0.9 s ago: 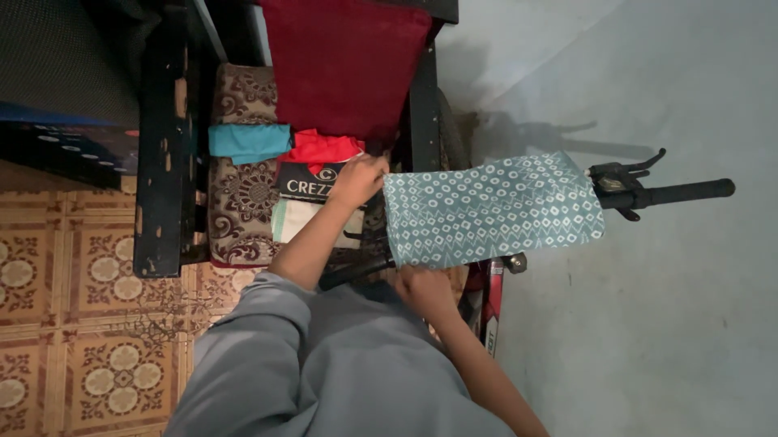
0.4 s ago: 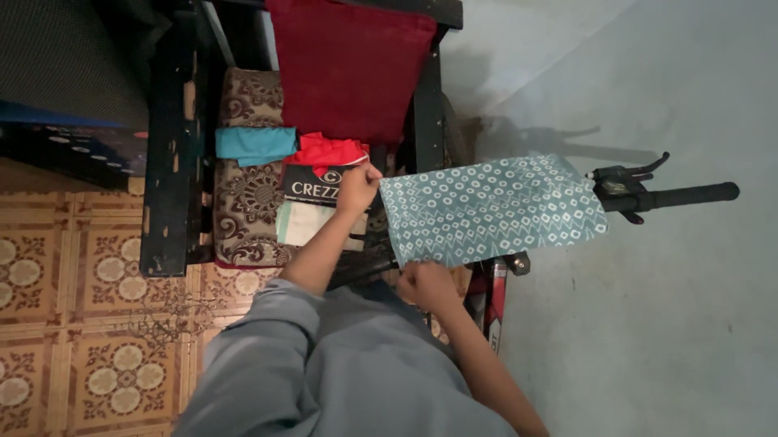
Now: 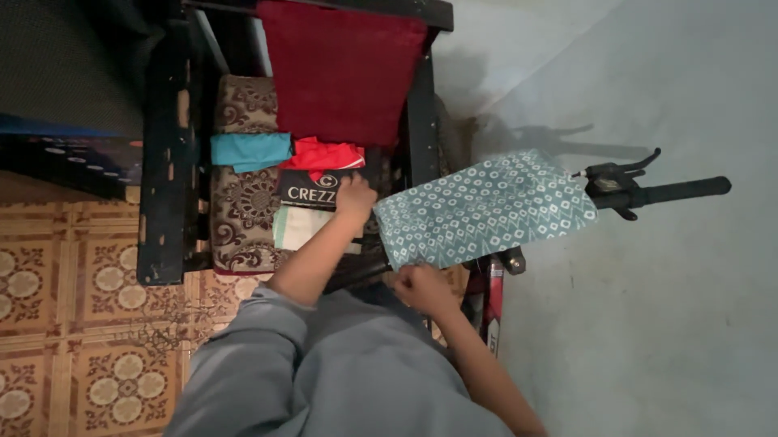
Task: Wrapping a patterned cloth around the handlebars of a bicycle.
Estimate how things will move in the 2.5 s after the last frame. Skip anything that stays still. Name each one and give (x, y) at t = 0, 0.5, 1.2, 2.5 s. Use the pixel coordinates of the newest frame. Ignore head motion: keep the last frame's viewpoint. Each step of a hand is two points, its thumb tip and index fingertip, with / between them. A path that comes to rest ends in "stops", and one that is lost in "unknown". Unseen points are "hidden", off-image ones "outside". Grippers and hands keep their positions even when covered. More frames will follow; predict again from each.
teal and white patterned cloth: (481, 212) (479, 206) (480, 199) (499, 158)
left hand: (371, 198)/(374, 195) (444, 247)/(455, 216) (435, 262)/(452, 229) (387, 197)/(400, 187)
right hand: (397, 281)/(404, 284) (445, 261)/(453, 269) (574, 182)/(592, 186) (607, 177)/(604, 161)

